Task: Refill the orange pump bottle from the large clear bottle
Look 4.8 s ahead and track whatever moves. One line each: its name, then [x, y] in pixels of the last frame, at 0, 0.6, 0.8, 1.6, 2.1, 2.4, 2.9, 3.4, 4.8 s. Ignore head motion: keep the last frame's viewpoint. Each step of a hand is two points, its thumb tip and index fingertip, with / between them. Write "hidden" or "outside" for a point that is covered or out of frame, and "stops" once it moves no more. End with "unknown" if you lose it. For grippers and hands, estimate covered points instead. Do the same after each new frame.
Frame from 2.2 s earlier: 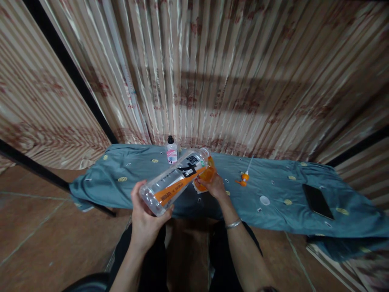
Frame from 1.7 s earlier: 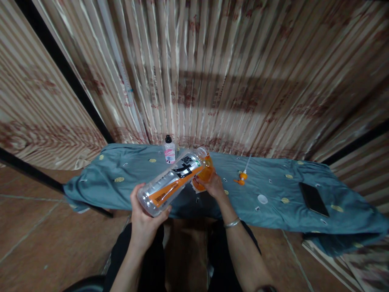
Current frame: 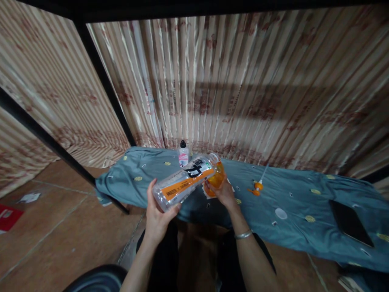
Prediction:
left hand: [180, 203]/[157, 180] [177, 199]/[156, 186] [178, 196]/[157, 183] [173, 192]/[151, 176] [178, 197]/[150, 179] [178, 198]/[151, 179] [180, 202]/[155, 183] [178, 201]/[154, 182] [178, 192]/[153, 172]

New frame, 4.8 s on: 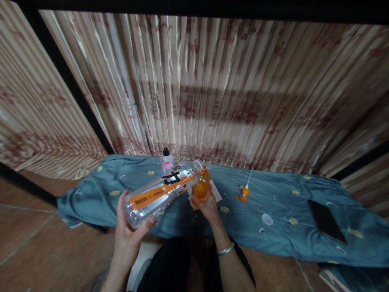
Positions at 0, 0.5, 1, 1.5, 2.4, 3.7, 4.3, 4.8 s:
left hand: [156, 212]/[127, 189] [155, 208]/[120, 188] [153, 208]/[133, 190] [156, 211]/[134, 194] [159, 219]/[134, 200] [165, 218]/[133, 197] stops

